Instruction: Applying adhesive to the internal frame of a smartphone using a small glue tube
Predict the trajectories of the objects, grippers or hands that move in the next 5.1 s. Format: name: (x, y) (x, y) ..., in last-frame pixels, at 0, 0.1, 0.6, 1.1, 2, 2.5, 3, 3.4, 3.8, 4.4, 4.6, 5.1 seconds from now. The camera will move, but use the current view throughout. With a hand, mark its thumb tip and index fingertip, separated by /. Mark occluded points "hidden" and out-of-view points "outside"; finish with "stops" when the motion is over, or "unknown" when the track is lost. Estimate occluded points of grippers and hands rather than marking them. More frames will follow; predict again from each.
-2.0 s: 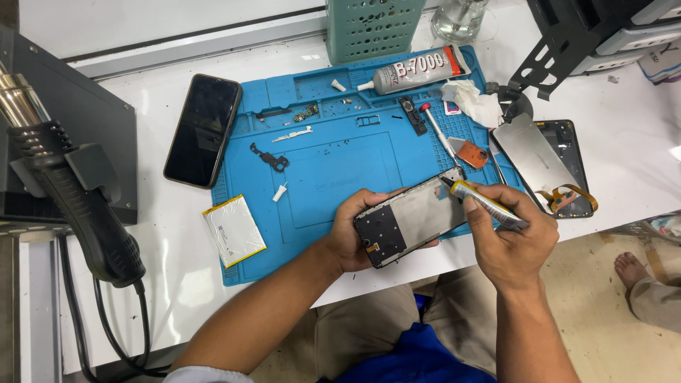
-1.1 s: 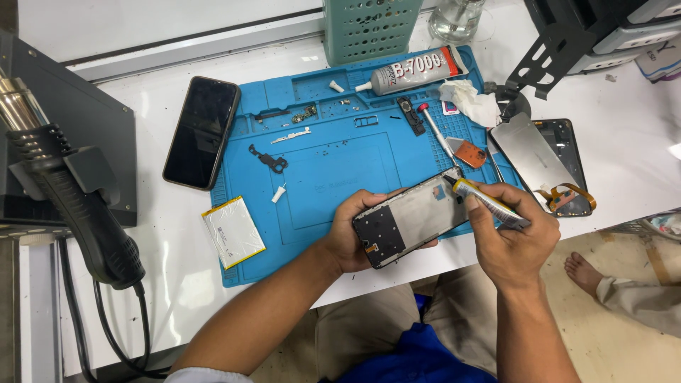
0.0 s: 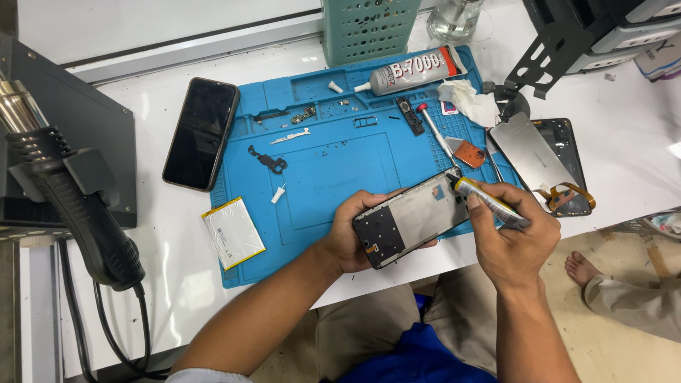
small glue tube with black nozzle: (491, 203) (491, 203) (494, 203) (497, 202) (501, 201) (501, 200) (503, 201) stops
right hand: (477, 194)/(486, 187) (478, 194)/(487, 186) (479, 193)/(488, 186) (482, 192)/(491, 186) (486, 190)/(496, 185) (489, 190)/(499, 186) (491, 191)/(500, 185) (496, 193)/(506, 187) (497, 192)/(509, 186) (497, 192)/(509, 188) (496, 192)/(507, 187) (492, 192)/(505, 190)

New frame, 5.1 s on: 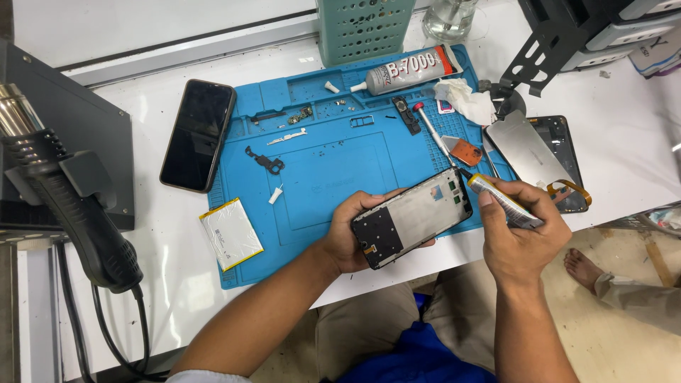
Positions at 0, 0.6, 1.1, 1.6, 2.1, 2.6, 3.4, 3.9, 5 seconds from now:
smartphone internal frame: (412, 218) (411, 219) (411, 218) (411, 218) (412, 219) (410, 215) (378, 179) (373, 180) (380, 196)
small glue tube with black nozzle: (503, 201) (502, 201) (501, 202) (503, 203) (500, 203) (516, 207) (504, 200) (499, 198) (501, 203)
left hand: (380, 199)/(426, 192) (381, 197)/(428, 190) (380, 197)/(426, 192) (380, 198)/(426, 193) (381, 199)/(426, 193) (379, 195)/(421, 187) (342, 178)/(379, 152) (329, 170)/(385, 147) (352, 186)/(396, 161)
right hand: (488, 190)/(500, 187) (488, 191)/(500, 187) (486, 192)/(499, 189) (489, 192)/(501, 188) (486, 191)/(498, 187) (500, 196)/(511, 192) (498, 199)/(507, 187) stops

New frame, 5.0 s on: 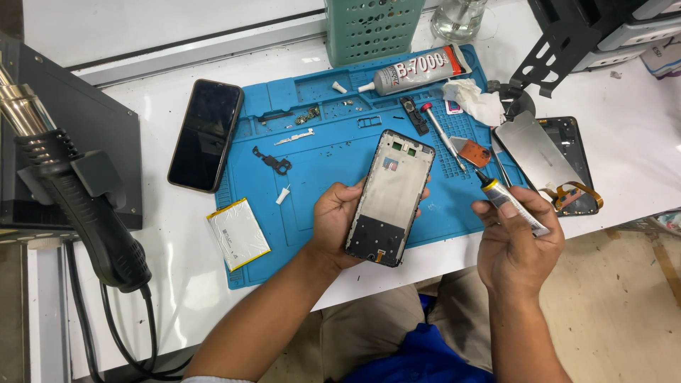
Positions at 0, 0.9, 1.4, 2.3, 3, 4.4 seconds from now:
smartphone internal frame: (390, 198) (412, 223) stops
small glue tube with black nozzle: (513, 206) (503, 216) (488, 210) (469, 199) (472, 199) (483, 202)
left hand: (362, 188)/(407, 163) (394, 199)/(420, 172) (394, 199)/(419, 168) (394, 204)/(419, 171) stops
right hand: (505, 203)/(513, 192) (482, 206)/(501, 201) (468, 202)/(486, 197) (453, 191)/(468, 184) (457, 190)/(471, 185) (464, 192)/(479, 190)

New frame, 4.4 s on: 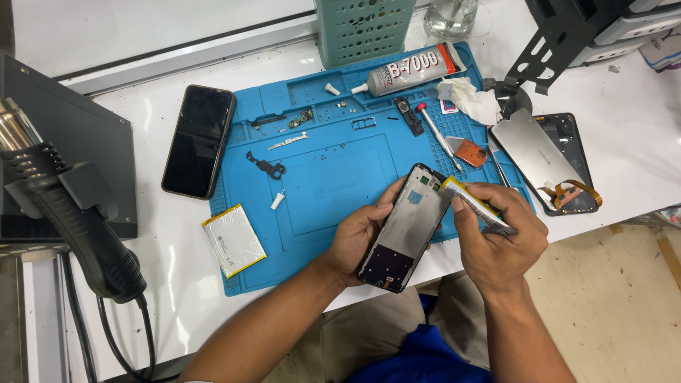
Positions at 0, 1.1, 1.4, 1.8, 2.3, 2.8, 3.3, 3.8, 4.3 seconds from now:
small glue tube with black nozzle: (477, 204) (483, 208) (484, 209) (487, 210) (490, 212) (492, 214) (494, 215) (495, 215) (503, 219)
right hand: (457, 194)/(472, 192) (465, 197)/(478, 195) (465, 199)/(480, 197) (468, 200)/(483, 198) (470, 202)/(486, 199) (473, 203)/(488, 201) (475, 203)/(489, 202) (477, 203)/(489, 201) (488, 206)/(496, 201)

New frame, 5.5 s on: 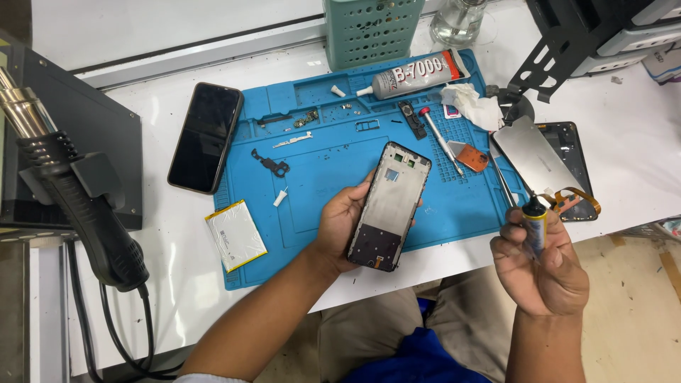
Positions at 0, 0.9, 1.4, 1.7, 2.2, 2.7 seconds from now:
small glue tube with black nozzle: (534, 227) (525, 214) stops
right hand: (550, 254)/(539, 210) (530, 233)/(518, 204) (522, 228)/(532, 213) (533, 220)/(525, 200) (533, 217)/(513, 198) (536, 217)/(509, 201)

